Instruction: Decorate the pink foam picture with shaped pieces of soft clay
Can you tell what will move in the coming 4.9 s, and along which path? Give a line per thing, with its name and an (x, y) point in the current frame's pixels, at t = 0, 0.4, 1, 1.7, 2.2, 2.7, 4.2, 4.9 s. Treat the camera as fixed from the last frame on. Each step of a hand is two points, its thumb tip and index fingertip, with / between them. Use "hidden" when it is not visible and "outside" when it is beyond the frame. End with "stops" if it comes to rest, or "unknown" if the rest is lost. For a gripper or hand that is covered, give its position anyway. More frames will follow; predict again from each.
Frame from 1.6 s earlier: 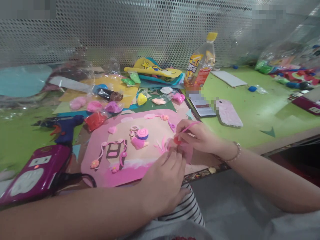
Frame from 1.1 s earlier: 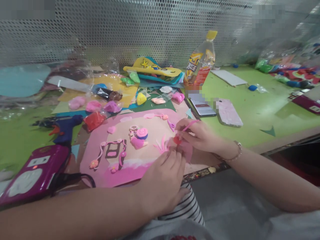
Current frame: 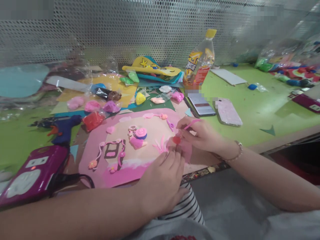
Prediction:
pink plastic sculpting tool: (190, 125) (190, 124) (191, 124) (194, 137) (196, 147) (194, 129) (186, 117) (196, 138)
left hand: (191, 189)/(184, 156) (191, 189)/(184, 156) (190, 190)/(184, 157) (190, 176)/(180, 149) (191, 180)/(179, 156) (191, 180)/(180, 153) (191, 183)/(184, 154) (194, 181)/(183, 150)
right hand: (181, 131)/(178, 132) (184, 129)/(181, 130) (184, 133)/(181, 134) (183, 134)/(178, 139) (183, 143)/(182, 144) (190, 131)/(183, 129) (186, 126)/(181, 121) (199, 126)/(193, 127)

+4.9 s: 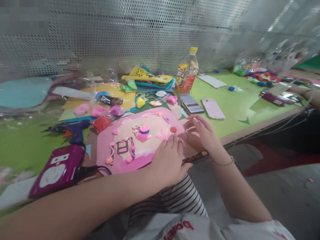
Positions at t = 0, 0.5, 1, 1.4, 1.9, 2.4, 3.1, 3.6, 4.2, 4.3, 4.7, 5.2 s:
pink plastic sculpting tool: (190, 129) (185, 130) (181, 126) hidden hidden hidden hidden hidden (186, 111) (185, 113) (186, 117) (181, 109)
right hand: (192, 119)/(187, 121) (186, 126)/(184, 125) (185, 126)/(182, 126) (176, 126)/(172, 130) (178, 127)/(169, 130) (178, 126)/(169, 129) (181, 127)/(174, 131) (181, 129)/(174, 131) (181, 110)/(180, 121) (180, 113)/(181, 123) (181, 117)/(178, 123) (181, 109)/(175, 114)

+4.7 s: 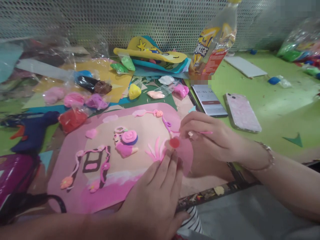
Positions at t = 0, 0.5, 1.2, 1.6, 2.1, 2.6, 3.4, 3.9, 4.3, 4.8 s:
pink plastic sculpting tool: (200, 133) (193, 117) (199, 118) (193, 124) (193, 125) stops
right hand: (191, 133)/(184, 141) (192, 117)/(180, 123) (182, 125)/(183, 138) (180, 133)/(180, 142) (179, 136)/(179, 145) (179, 135)/(178, 144) (181, 135)/(180, 145) (182, 133)/(183, 144) (183, 132)/(185, 144) (183, 133)/(185, 146)

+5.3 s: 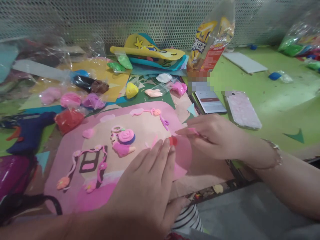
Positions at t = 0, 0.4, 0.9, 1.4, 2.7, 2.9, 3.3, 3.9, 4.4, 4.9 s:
pink plastic sculpting tool: (193, 131) (186, 154) (186, 154) (190, 139) (185, 162) (186, 161) (214, 116) (191, 125) (191, 127) (190, 128)
left hand: (185, 196)/(176, 154) (184, 190)/(175, 151) (183, 188)/(173, 153) (184, 189)/(178, 161) (182, 185)/(171, 154) (182, 186)/(172, 156) (184, 191)/(176, 156) (187, 193)/(180, 157) (187, 195)/(180, 162) (186, 196)/(180, 164)
right hand: (188, 137)/(189, 145) (188, 155)/(184, 150) (189, 156)/(180, 145) (195, 140)/(180, 141) (185, 165)/(174, 154) (187, 162)/(172, 150) (195, 127)/(184, 128) (182, 129)/(173, 131) (179, 133)/(174, 135) (179, 136)/(173, 137)

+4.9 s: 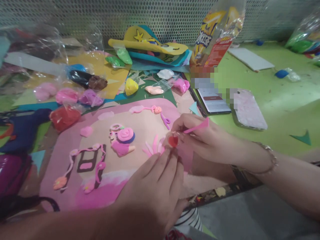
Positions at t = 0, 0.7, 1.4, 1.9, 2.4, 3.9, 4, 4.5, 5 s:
pink plastic sculpting tool: (193, 129) (195, 139) (208, 153) (206, 158) (216, 130) (212, 161) stops
left hand: (187, 199)/(181, 166) (187, 197)/(181, 165) (185, 195)/(178, 157) (186, 196)/(177, 161) (187, 196)/(178, 166) stops
right hand: (181, 136)/(174, 137) (182, 142)/(176, 146) (191, 149)/(185, 151) (191, 154)/(182, 153) (188, 124)/(186, 135) (190, 152)/(183, 153) (190, 152)/(182, 152) (190, 155)/(180, 152) (191, 156)/(190, 159)

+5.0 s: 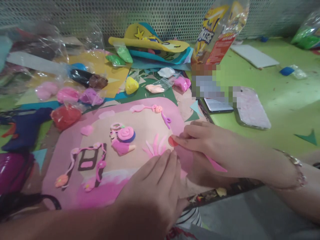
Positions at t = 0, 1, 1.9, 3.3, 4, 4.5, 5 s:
pink plastic sculpting tool: (211, 161) (198, 119) (212, 126) (193, 164) (194, 166) (208, 163) (200, 148)
left hand: (186, 195)/(179, 166) (187, 196)/(180, 163) (185, 197)/(180, 163) (187, 198)/(180, 161) (185, 201)/(180, 163) (185, 198)/(180, 158) (186, 194)/(182, 158)
right hand: (192, 155)/(191, 158) (197, 116)/(198, 107) (199, 128)/(198, 144) (188, 170)/(186, 169) (192, 168)/(188, 173) (199, 159)/(190, 168) (190, 150)/(178, 153)

